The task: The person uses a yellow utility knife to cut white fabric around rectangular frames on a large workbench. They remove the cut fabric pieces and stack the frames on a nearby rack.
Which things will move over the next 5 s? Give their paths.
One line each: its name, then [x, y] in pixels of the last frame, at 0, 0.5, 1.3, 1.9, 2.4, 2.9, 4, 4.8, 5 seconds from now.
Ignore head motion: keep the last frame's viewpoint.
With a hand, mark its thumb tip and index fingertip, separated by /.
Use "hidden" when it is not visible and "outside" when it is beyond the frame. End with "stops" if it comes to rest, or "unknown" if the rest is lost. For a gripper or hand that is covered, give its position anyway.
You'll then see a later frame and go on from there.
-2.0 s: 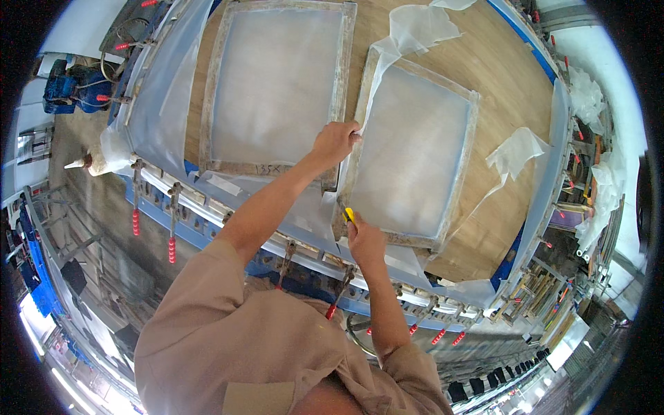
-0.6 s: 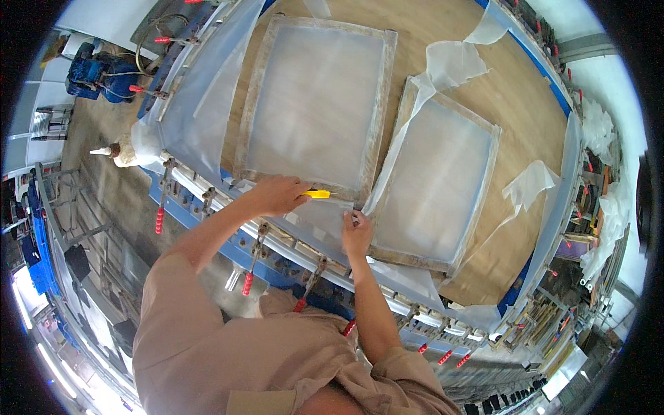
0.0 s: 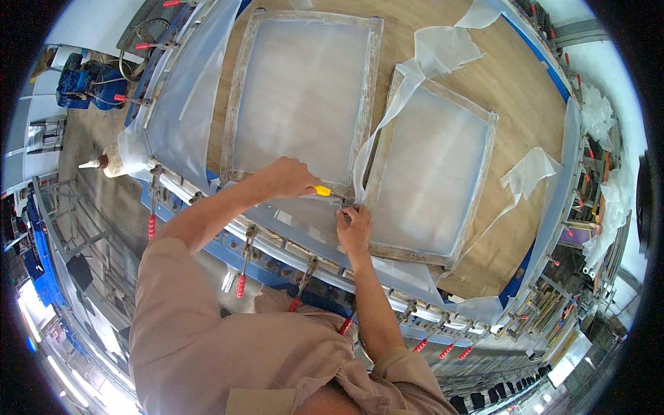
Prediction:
yellow utility knife: [323, 191] [323, 193] [215, 187] [317, 199] [320, 201] [302, 220] [139, 204] [144, 204] [144, 204]
larger wooden mesh frame: [303, 101] [303, 101] [303, 101] [303, 101] [303, 101] [303, 101] [311, 99] [307, 88] [344, 70]
left hand: [311, 196]/[310, 187] [316, 197]/[318, 187] [221, 185]/[220, 180] [309, 203]/[311, 194] [315, 203]/[313, 197] [295, 222]/[299, 211] [141, 199]/[155, 211] [138, 204]/[140, 208] [163, 215]/[162, 211]
right hand: [339, 213]/[344, 212] [343, 212]/[346, 210] [349, 212]/[351, 210] [343, 214]/[348, 212] [352, 213]/[355, 210] [347, 222]/[351, 218] [358, 202]/[381, 167] [355, 142]/[362, 152] [407, 157]/[400, 173]

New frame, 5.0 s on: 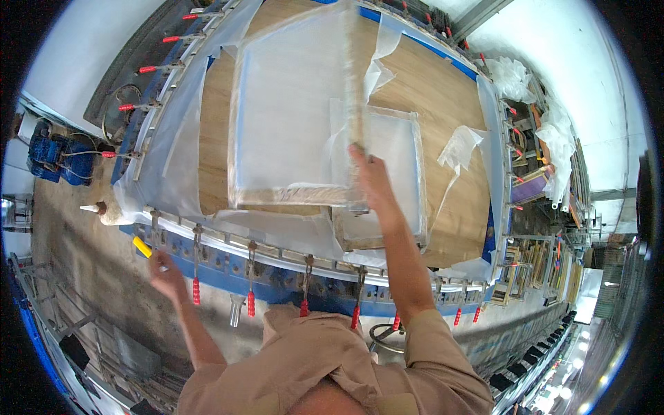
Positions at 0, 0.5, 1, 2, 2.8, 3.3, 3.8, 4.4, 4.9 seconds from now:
larger wooden mesh frame: [296, 109] [576, 262] outside [459, 413] [461, 383] [500, 370] [537, 359] [557, 348] [575, 312]
smaller wooden mesh frame: [384, 176] [377, 178] [375, 173] [512, 177] [560, 277] [563, 287] [569, 278] [564, 273] [563, 276]
left hand: [166, 253]/[164, 251] [339, 251]/[341, 243] [333, 238]/[324, 229] [453, 273]/[456, 272] [544, 307]/[538, 299] [555, 307]/[551, 302] [564, 292]/[559, 289] stops
right hand: [354, 148]/[354, 167] [534, 373]/[537, 366] outside outside [445, 397]/[438, 399] [488, 383]/[481, 386] [525, 367]/[521, 369] [543, 364]/[540, 363] [563, 332]/[564, 331]

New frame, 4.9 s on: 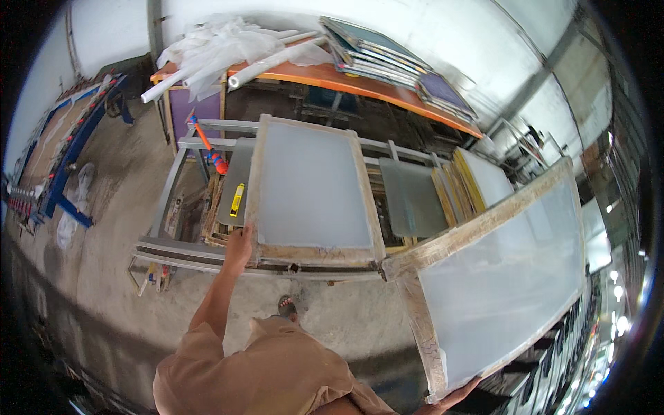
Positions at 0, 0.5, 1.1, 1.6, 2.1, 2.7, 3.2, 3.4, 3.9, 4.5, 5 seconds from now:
larger wooden mesh frame: [493, 285] [371, 181] [314, 186] [312, 186] [309, 186] [309, 186] [309, 186] [309, 186] hidden hidden hidden
smaller wooden mesh frame: [311, 190] [284, 178] hidden hidden hidden hidden hidden hidden hidden hidden hidden
yellow-edged mesh frame: [486, 182] [486, 182] [486, 182] [486, 182] [486, 182] [488, 205] [493, 195] [471, 177] [326, 171] [308, 156] [308, 156]
left hand: [249, 223]/[250, 237] [253, 218]/[243, 234] [247, 208]/[243, 210] [231, 220]/[225, 212] [355, 206]/[354, 201] [491, 247]/[473, 241] [491, 223]/[476, 218] [463, 222]/[443, 206] [255, 203]/[258, 216] [184, 285]/[185, 282] outside
right hand: [465, 381]/[482, 369] [442, 245]/[433, 238] [383, 214]/[383, 217] [374, 222]/[376, 219] [489, 287]/[482, 288] [526, 245]/[529, 243] [537, 223]/[530, 228] [527, 224]/[516, 225] [413, 216]/[407, 218] [385, 228]/[393, 218] [184, 291]/[191, 288]

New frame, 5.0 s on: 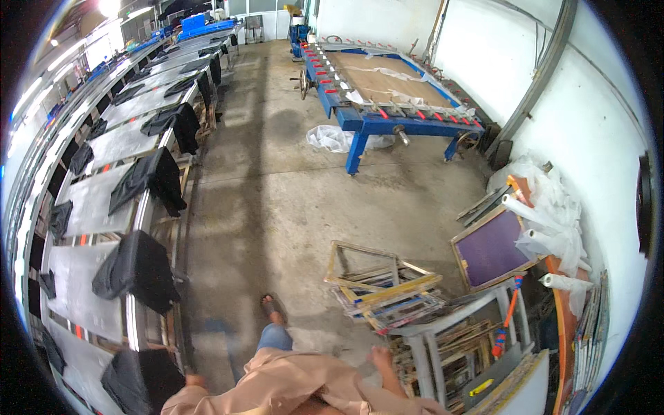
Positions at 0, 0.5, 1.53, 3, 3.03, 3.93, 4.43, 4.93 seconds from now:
red-handled toggle clamp: hidden hidden [336, 105] [335, 75] stops
left hand: [201, 368]/[199, 371] [197, 233]/[199, 237] [271, 113]/[270, 117] [294, 95]/[291, 98] [295, 96]/[292, 100] [300, 101]/[297, 104] [295, 95]/[292, 97] [291, 103]/[290, 105]
right hand: [368, 352]/[371, 352] [324, 286]/[324, 292] [346, 105]/[341, 111] [318, 80]/[318, 85] [318, 81]/[319, 85] [330, 69]/[327, 69] [329, 70]/[327, 68] [333, 75]/[329, 74]

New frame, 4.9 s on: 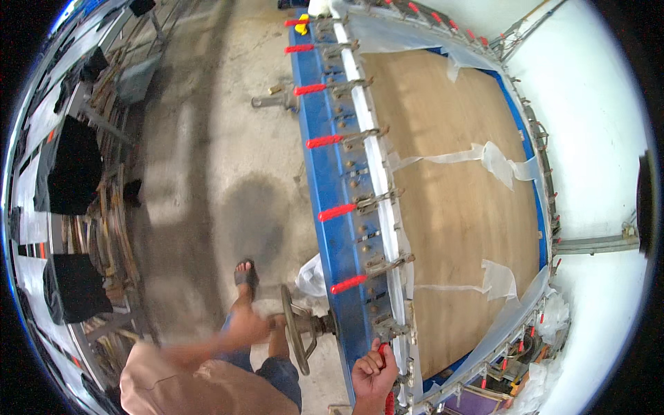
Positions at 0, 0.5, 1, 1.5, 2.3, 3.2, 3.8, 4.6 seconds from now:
metal handwheel: [296, 329] [296, 329] [295, 327] [294, 320] hidden hidden hidden outside
red-handled toggle clamp: [296, 22] [296, 22] [296, 22] [296, 22] [296, 22] [296, 22] [314, 21] outside
red-handled toggle clamp: [299, 48] [299, 48] [299, 48] [299, 48] [299, 48] [299, 48] [303, 53] [325, 11]
red-handled toggle clamp: [309, 89] [309, 89] [309, 89] [309, 89] [309, 89] [337, 67] [337, 58] [337, 58]
red-handled toggle clamp: [323, 141] [323, 141] [323, 141] [323, 141] [330, 149] [352, 114] stops
red-handled toggle clamp: [336, 212] [336, 212] [336, 212] [336, 212] [352, 205] [368, 202] stops
red-handled toggle clamp: [349, 283] [349, 283] [347, 281] [353, 280] [382, 285] stops
left hand: [266, 327]/[262, 320] [282, 372]/[279, 365] [288, 352]/[279, 349] [260, 297]/[259, 296] [334, 171]/[318, 178] [286, 26]/[280, 31] [327, 41]/[312, 39] outside
right hand: [388, 348]/[378, 341] [387, 365]/[371, 347] [373, 275]/[355, 278] [372, 280]/[354, 283] [360, 215]/[345, 215] [347, 107]/[336, 108] [305, 90]/[295, 91] [289, 2]/[287, 7]

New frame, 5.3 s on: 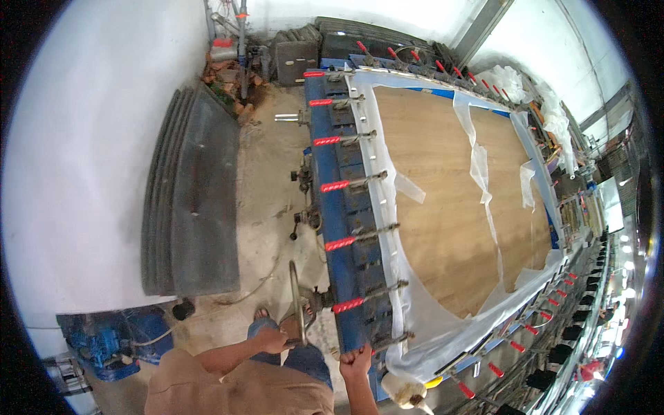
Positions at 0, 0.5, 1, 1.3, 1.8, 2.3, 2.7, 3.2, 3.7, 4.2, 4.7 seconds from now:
metal handwheel: [298, 303] [294, 322] [299, 316] [302, 316] [308, 318] [312, 328] [307, 318] [306, 313] [305, 308] [310, 321] [311, 318]
red-handled toggle clamp: [358, 353] [384, 360] [381, 352] [381, 352] hidden hidden hidden hidden hidden hidden hidden
red-handled toggle clamp: [348, 305] [348, 305] [358, 292] [371, 285] stops
red-handled toggle clamp: [339, 244] [339, 244] [339, 244] [339, 244] [374, 233] [375, 222] [378, 221] [383, 228] stops
left hand: [290, 346]/[277, 343] [288, 350]/[274, 347] [295, 308]/[282, 307] [290, 341]/[276, 340] [288, 310]/[281, 310] [278, 313]/[279, 306] [283, 301]/[284, 290] [288, 308]/[289, 298] [286, 295]/[280, 272] [290, 323]/[285, 322] [284, 301]/[281, 301]
right hand: [369, 343]/[361, 353] [402, 371]/[391, 368] [368, 303]/[359, 303] [360, 297]/[351, 296] [385, 227]/[374, 228] [376, 215]/[380, 213] [383, 214]/[388, 211] [387, 221]/[389, 219] stops

